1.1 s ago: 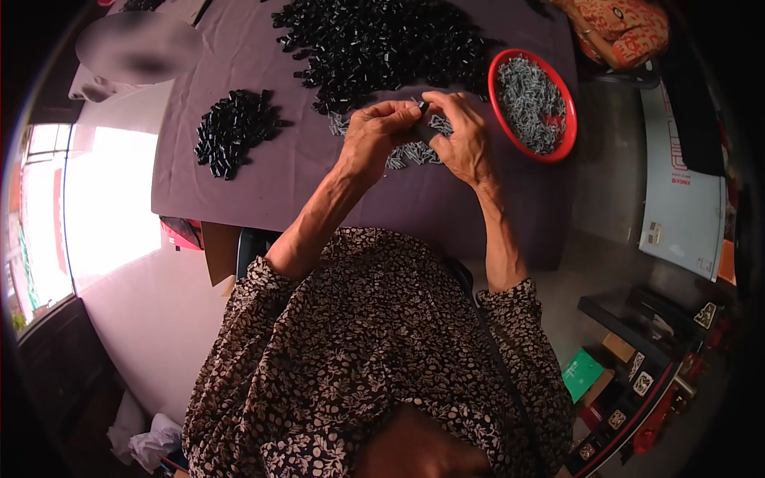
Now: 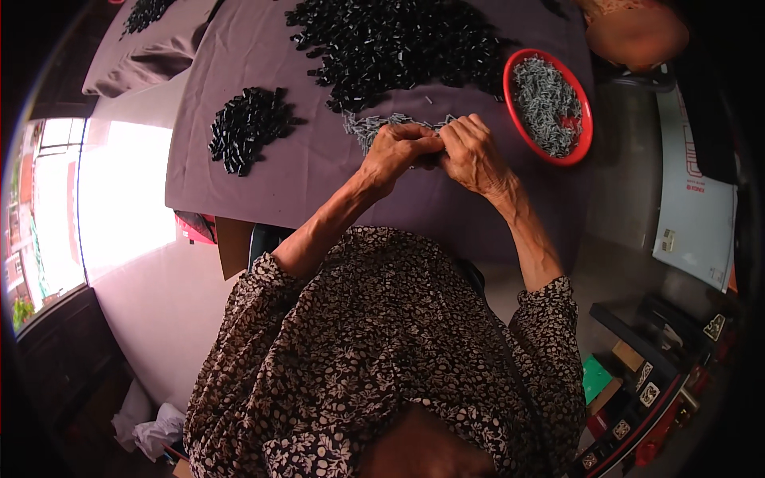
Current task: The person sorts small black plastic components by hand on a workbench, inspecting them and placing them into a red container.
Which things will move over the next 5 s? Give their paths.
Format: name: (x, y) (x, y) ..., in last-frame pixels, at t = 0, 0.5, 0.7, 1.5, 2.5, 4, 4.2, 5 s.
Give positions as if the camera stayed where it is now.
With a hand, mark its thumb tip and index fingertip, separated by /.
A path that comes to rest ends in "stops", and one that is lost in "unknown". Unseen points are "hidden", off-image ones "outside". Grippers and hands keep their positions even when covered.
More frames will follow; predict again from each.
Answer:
small black plastic component: hidden hidden hidden hidden hidden hidden (420, 88) (428, 103)
small grey pin: hidden hidden hidden hidden hidden (417, 126) (405, 115) (409, 99)
left hand: (437, 141)/(438, 147) (435, 145)/(439, 150) (411, 133)/(415, 134) (251, 116)/(243, 106) (412, 93)/(416, 90) (416, 130)/(417, 128) (401, 118)/(403, 117) (406, 104)/(406, 100)
right hand: (449, 145)/(450, 142) (448, 146)/(449, 145) (437, 134)/(429, 123) (448, 93)/(430, 84) (455, 96)/(445, 85) (447, 103)/(440, 98) (435, 93)/(418, 80) (448, 114)/(432, 99)

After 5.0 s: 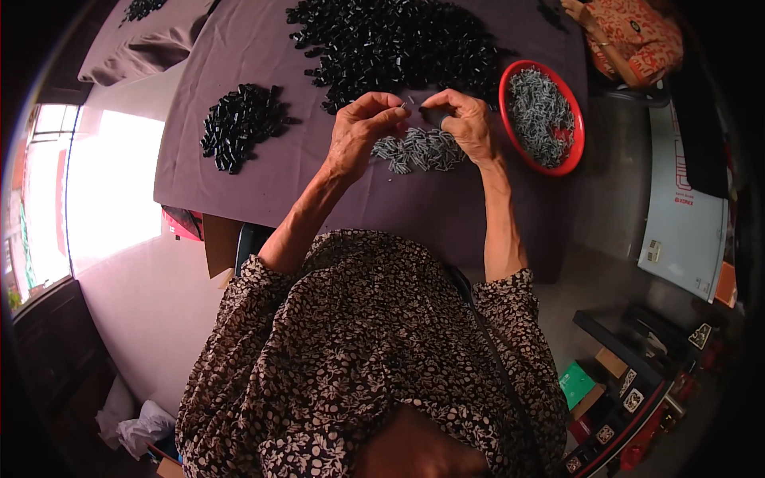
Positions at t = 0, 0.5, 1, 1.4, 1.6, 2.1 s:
small black plastic component: (422, 110) (439, 99) (435, 103) stops
small grey pin: (404, 105) (428, 104) (429, 106) hidden hidden hidden
left hand: (401, 110)/(401, 106) (423, 108)/(424, 105) (431, 111)/(431, 104) (430, 112)/(429, 100) (430, 114)/(428, 99) (426, 106)/(427, 100)
right hand: (441, 121)/(426, 106) (467, 118)/(443, 92) (470, 118)/(444, 95) (468, 114)/(440, 94) (466, 117)/(437, 101) (450, 122)/(439, 93)

